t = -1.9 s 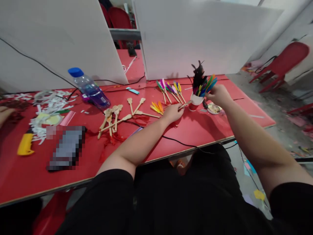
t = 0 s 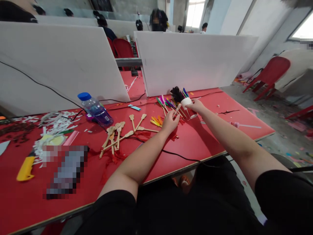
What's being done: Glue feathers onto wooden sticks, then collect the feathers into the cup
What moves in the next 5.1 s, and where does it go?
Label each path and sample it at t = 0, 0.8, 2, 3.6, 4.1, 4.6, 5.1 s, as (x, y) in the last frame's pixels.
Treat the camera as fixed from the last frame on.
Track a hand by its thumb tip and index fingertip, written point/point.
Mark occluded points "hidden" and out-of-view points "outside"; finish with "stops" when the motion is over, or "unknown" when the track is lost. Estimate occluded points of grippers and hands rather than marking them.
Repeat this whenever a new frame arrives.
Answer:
paper cup of feathers: (188, 107) (196, 125) (182, 126) (182, 124) (181, 126) (181, 127) (185, 128)
green, blue and yellow feather bunch: hidden hidden (189, 122) hidden (191, 123) (189, 123) (207, 96)
left hand: (178, 115)/(178, 116) (190, 123)/(186, 117) (182, 118)/(178, 111) (182, 118)/(179, 111) (182, 117)/(178, 109) (183, 120)/(178, 109) (185, 124)/(179, 114)
right hand: (185, 107)/(188, 104) (184, 131)/(189, 114) (188, 111)/(189, 110) unknown

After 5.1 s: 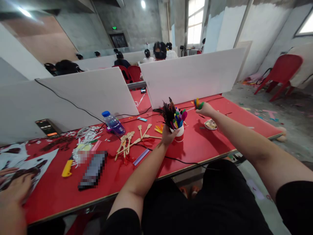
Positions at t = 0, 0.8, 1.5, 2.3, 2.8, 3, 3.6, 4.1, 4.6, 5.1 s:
paper cup of feathers: (179, 133) (186, 138) stops
wooden stick with red tassel: hidden hidden (211, 162) (200, 169) (210, 173) (208, 172) (211, 182) (209, 182) (207, 179) (207, 179)
green, blue and yellow feather bunch: (198, 104) (218, 124) (308, 208) outside (278, 194) (273, 190) (271, 193) (263, 189) (262, 192) (253, 189)
left hand: (180, 130)/(176, 122) (189, 138)/(181, 126) (230, 175)/(220, 163) (217, 176)/(210, 169) (229, 182)/(223, 177) (230, 184)/(221, 175) (235, 193)/(225, 180) (234, 195)/(222, 184) (233, 195)/(219, 185) (229, 191)/(220, 187)

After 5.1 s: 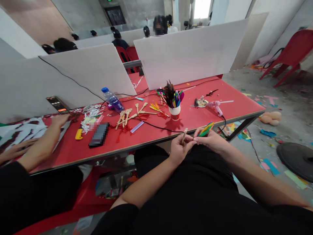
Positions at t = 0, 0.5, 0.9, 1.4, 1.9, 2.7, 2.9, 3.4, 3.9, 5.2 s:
wooden stick with red tassel: (184, 136) (185, 137) (187, 138) (184, 134) (184, 134) (172, 139) (164, 147) (167, 145) (167, 145) (173, 148)
green, blue and yellow feather bunch: (206, 130) (204, 131) (207, 133) (207, 134) (204, 134) (187, 103) (182, 103) (178, 102) (178, 99) hidden
left hand: (198, 141)/(194, 142) (196, 142)/(193, 141) (195, 142)/(194, 140) (194, 140)/(193, 139) (193, 138)/(192, 137) (177, 141)/(178, 140) (169, 147)/(170, 149) (169, 147)/(171, 148) (171, 146)/(172, 149) (174, 151)/(176, 151)
right hand: (193, 140)/(194, 139) (193, 139)/(194, 137) (195, 139)/(196, 139) (192, 138)/(194, 139) (191, 137)/(192, 138) (178, 106)/(181, 107) (177, 105)/(178, 106) (176, 108)/(178, 109) (176, 107)/(178, 107) (178, 105)/(178, 100)

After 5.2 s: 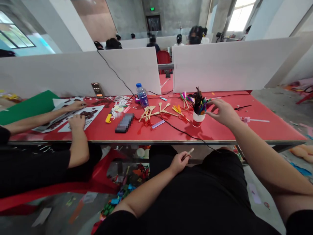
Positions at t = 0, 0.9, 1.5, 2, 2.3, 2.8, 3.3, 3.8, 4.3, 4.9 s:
wooden stick with red tassel: (184, 117) (184, 117) (171, 102) (192, 131) (210, 152) (223, 177) (220, 178) (212, 164) (197, 152) (191, 139)
yellow and orange feather bunch: (177, 110) (177, 110) (178, 105) (209, 125) (229, 134) (213, 138) (201, 146) (196, 151) (187, 156) (168, 150)
left hand: (190, 157)/(190, 158) (174, 113)/(177, 110) (173, 103)/(174, 102) (186, 133)/(183, 132) (203, 164)/(206, 153) (229, 150)/(218, 146) (225, 156)/(205, 156) (213, 156)/(199, 154) (208, 162)/(197, 161) (180, 144)/(171, 152)
right hand: (206, 113)/(206, 108) (213, 172)/(209, 167) (211, 170)/(210, 170) (206, 149)/(200, 148) (218, 147)/(210, 151) (220, 166)/(216, 168) (214, 172)/(207, 174) (212, 166)/(209, 174) (203, 158)/(201, 165) (193, 145)/(190, 143)

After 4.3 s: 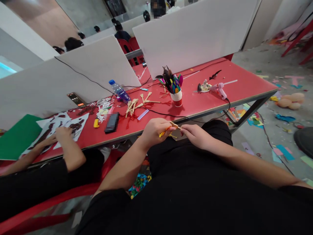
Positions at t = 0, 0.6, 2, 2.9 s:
wooden stick with red tassel: (178, 127) (174, 118) (150, 109) (150, 109)
yellow and orange feather bunch: (166, 132) (149, 132) (169, 129) (184, 95)
left hand: (176, 129)/(173, 133) (153, 122)/(151, 133) (175, 129)/(174, 129) (178, 103)/(173, 96)
right hand: (181, 130)/(181, 136) (174, 122)/(171, 121) (170, 134)/(168, 135) (178, 100)/(182, 102)

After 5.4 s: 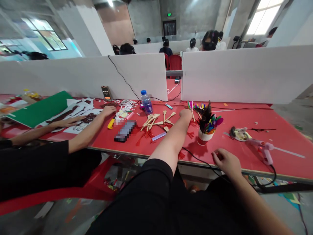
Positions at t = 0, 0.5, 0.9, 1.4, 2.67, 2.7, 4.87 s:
wooden stick with red tassel: (193, 116) (181, 122) (194, 186) (204, 178) (213, 199) (213, 199) hidden
green, yellow and red feather bunch: hidden (185, 107) (214, 163) (219, 166) (234, 192) (234, 192) (263, 202)
left hand: (199, 107)/(195, 105) (182, 128)/(180, 131) (195, 203)/(190, 200) (206, 183)/(203, 190) (218, 207)/(214, 214) (218, 207)/(214, 214) unknown
right hand: (214, 154)/(215, 157) (215, 154)/(216, 157) (203, 172)/(193, 165) (211, 169)/(201, 168) (225, 197)/(219, 183) (224, 197)/(218, 183) (247, 191)/(243, 196)

